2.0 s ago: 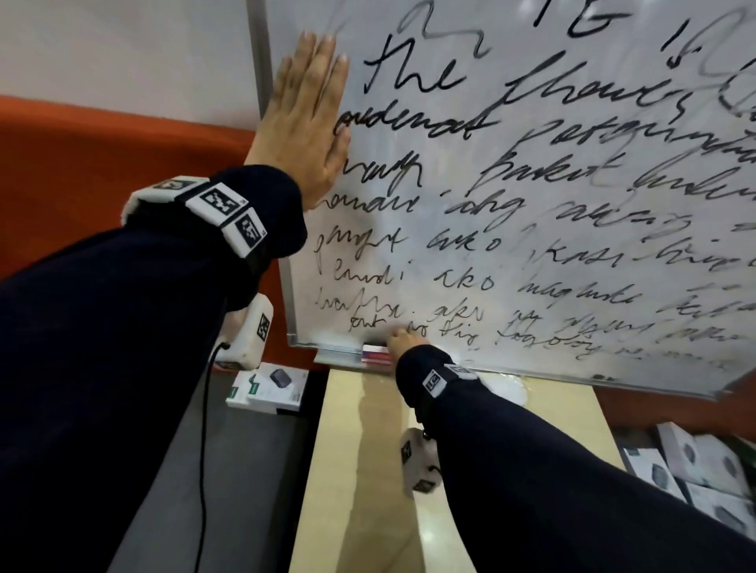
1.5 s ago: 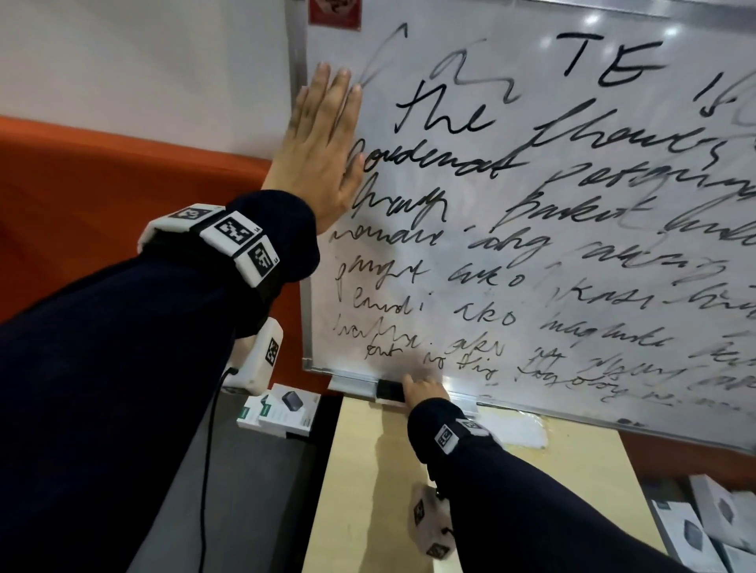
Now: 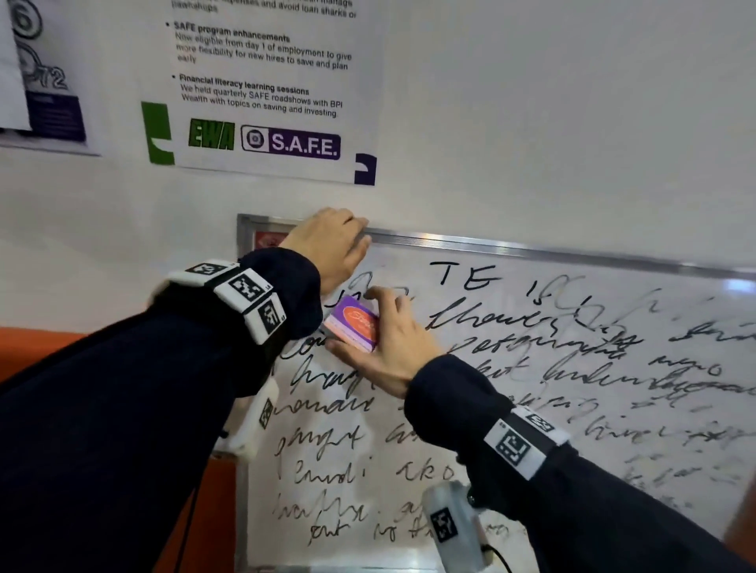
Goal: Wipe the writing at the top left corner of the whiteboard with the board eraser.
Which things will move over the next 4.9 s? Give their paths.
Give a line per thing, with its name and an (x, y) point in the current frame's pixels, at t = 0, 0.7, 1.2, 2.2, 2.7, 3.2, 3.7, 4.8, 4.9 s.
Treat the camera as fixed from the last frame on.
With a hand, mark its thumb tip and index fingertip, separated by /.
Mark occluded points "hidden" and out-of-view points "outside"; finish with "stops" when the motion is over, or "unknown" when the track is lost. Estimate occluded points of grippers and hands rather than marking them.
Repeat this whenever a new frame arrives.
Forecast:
purple and orange board eraser: (364, 330) (397, 269) (363, 269) (324, 298) (373, 272) (309, 313) (341, 301) (383, 299) (370, 317)
left hand: (368, 238)/(364, 222) (323, 209)/(305, 234) (309, 207)/(302, 234) (304, 213)/(309, 227) (306, 215)/(311, 230) (305, 215)/(308, 229) (307, 215)/(310, 227) (331, 221)/(306, 229) (329, 222)/(306, 229)
right hand: (327, 343)/(364, 298) (378, 281)/(399, 238) (354, 283)/(344, 254) (322, 314)/(295, 296) (356, 289)/(355, 260) (307, 331)/(277, 308) (346, 307)/(329, 277) (367, 317)/(358, 280) (368, 328)/(349, 301)

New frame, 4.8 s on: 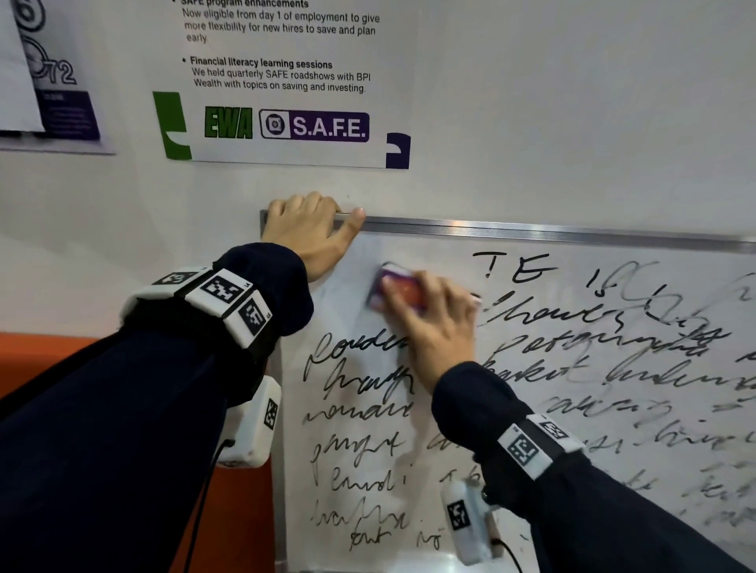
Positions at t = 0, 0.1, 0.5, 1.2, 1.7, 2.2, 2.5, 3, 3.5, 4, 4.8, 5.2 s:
purple and orange board eraser: (421, 295) (407, 316) (449, 314) (513, 274) (537, 282) (550, 298) (532, 312) (443, 285) (409, 256) (391, 293) (375, 296) (367, 308)
left hand: (360, 212)/(333, 222) (359, 212)/(332, 222) (358, 201)/(345, 228) (412, 207)/(407, 224) (411, 209)/(406, 228) (413, 209)/(404, 232) (415, 211)/(407, 230) (309, 210)/(305, 216) (312, 211)/(310, 217) (310, 207)/(316, 211) (314, 209)/(322, 213) (315, 208)/(322, 212)
right hand: (403, 315)/(393, 276) (404, 328)/(383, 299) (444, 331)/(426, 294) (484, 285)/(509, 252) (517, 293)/(532, 260) (531, 305)/(543, 272) (514, 318)/(519, 291) (421, 299)/(436, 262) (390, 273)/(397, 237) (375, 310)/(381, 275) (355, 302)/(356, 280) (345, 316)/(341, 298)

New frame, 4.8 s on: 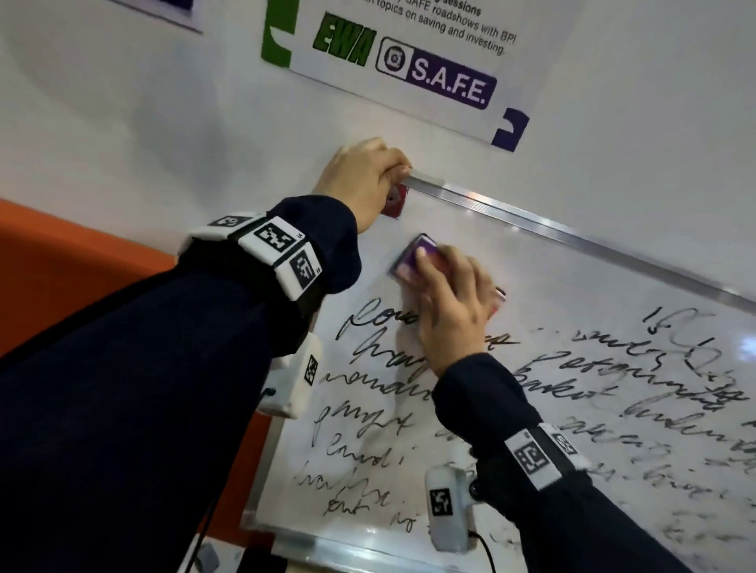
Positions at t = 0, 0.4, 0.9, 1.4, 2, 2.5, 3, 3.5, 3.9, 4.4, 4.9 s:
purple and orange board eraser: (444, 275) (429, 285) (405, 315) (441, 283) (410, 287) (366, 346) (385, 318) (405, 309) (441, 294) (419, 315) (383, 354)
right hand: (422, 276)/(428, 253) (404, 288)/(405, 268) (390, 319)/(385, 305) (417, 287)/(413, 270) (379, 290)/(374, 276) (354, 354)/(340, 340) (369, 332)/(353, 315) (386, 318)/(375, 298) (418, 311)/(409, 280) (400, 327)/(385, 304) (377, 372)/(351, 353)

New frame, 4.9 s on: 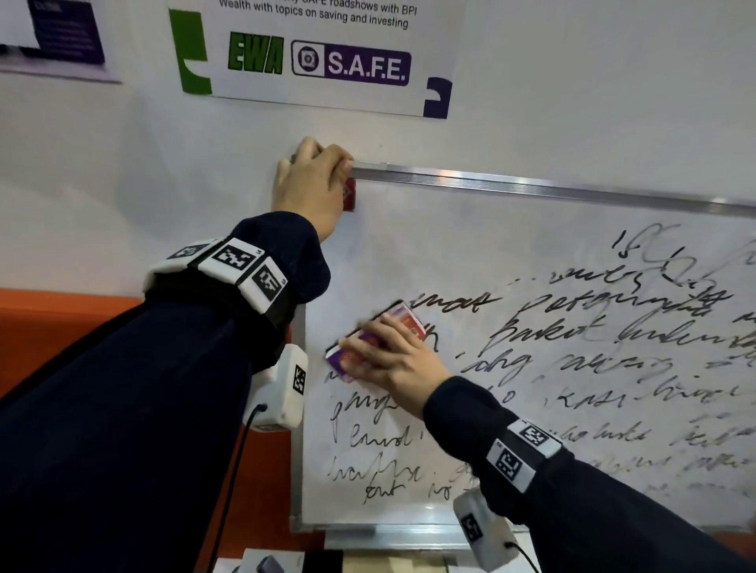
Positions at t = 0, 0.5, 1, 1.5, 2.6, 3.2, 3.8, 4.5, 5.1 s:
purple and orange board eraser: (376, 339) (417, 276) (425, 277) (440, 285) (441, 296) (483, 277) (478, 301) (467, 306) (531, 294)
left hand: (345, 159)/(347, 165) (346, 158)/(349, 162) (344, 159)/(348, 162) (347, 158)/(351, 161) (428, 168)/(419, 171) (423, 170)/(412, 172) (421, 170)/(412, 165) stops
right hand: (374, 357)/(346, 346) (398, 287)/(383, 270) (406, 288)/(395, 273) (422, 291)/(412, 276) (430, 310)/(415, 286) (468, 288)/(474, 262) (470, 306)/(471, 285) (456, 313)/(451, 297) (512, 301)/(526, 281)

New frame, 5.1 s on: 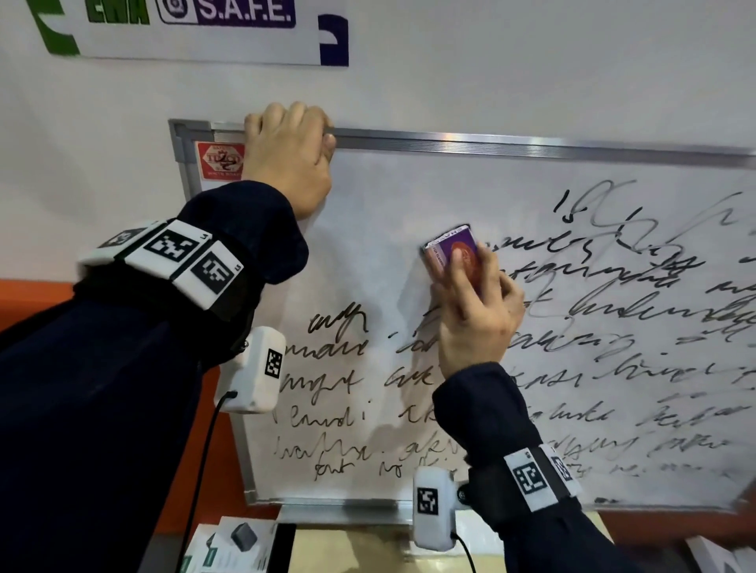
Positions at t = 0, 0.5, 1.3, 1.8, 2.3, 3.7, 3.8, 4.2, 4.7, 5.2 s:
purple and orange board eraser: (463, 267) (457, 276) (340, 225) (343, 272) (358, 307) (391, 336) (376, 341) (366, 331) (363, 316) (383, 286)
left hand: (326, 132)/(320, 126) (324, 131)/(317, 126) (208, 224)/(224, 250) (209, 234)/(234, 241) (208, 233)/(232, 245) (143, 262)/(190, 311) (152, 259)/(187, 308) (178, 240)/(212, 270) (193, 246)/(201, 255) (216, 257)/(230, 277)
right hand: (443, 276)/(457, 253) (448, 288)/(447, 265) (320, 245)/(322, 218) (308, 282)/(303, 261) (353, 314)/(344, 296) (360, 348)/(354, 328) (352, 356)/(344, 337) (344, 338)/(341, 327) (348, 317)/(342, 291) (366, 291)/(370, 266)

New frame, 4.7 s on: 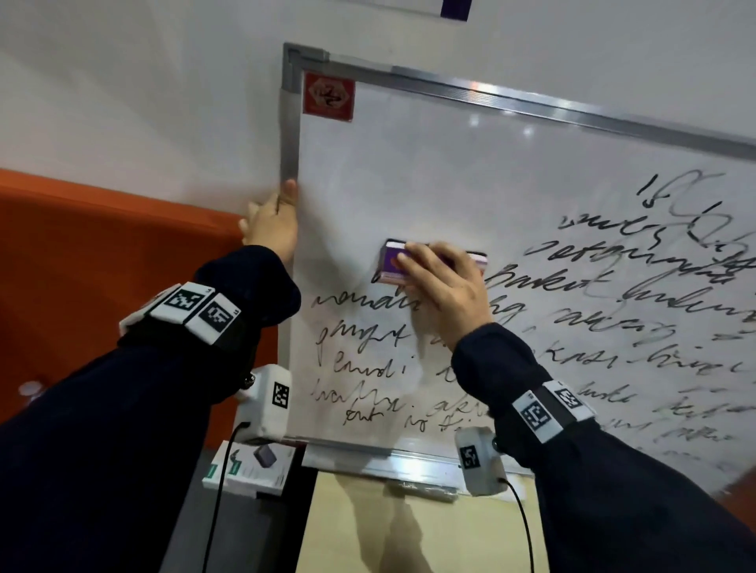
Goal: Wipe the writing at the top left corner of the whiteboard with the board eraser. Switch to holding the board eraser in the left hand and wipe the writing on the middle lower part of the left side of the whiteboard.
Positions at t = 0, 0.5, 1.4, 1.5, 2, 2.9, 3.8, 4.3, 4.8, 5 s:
purple and orange board eraser: (431, 267) (453, 243) (421, 245) (399, 266) (412, 263) (402, 269) (396, 247) (376, 270) (383, 269) (384, 271)
left hand: (287, 178)/(283, 190) (300, 193)/(303, 215) (304, 190)/(307, 228) (304, 192)/(306, 228) (301, 200)/(306, 231) (301, 199)/(310, 217) (300, 201)/(311, 224) (300, 200)/(304, 229) (333, 260)/(327, 220) (361, 302)/(373, 254)
right hand: (416, 266)/(416, 241) (435, 245)/(443, 222) (396, 256)/(401, 233) (379, 270)/(375, 251) (396, 276)/(390, 253) (384, 273)/(387, 251) (376, 261)/(378, 240) (357, 277)/(352, 258) (360, 280)/(376, 256) (363, 279)/(380, 254)

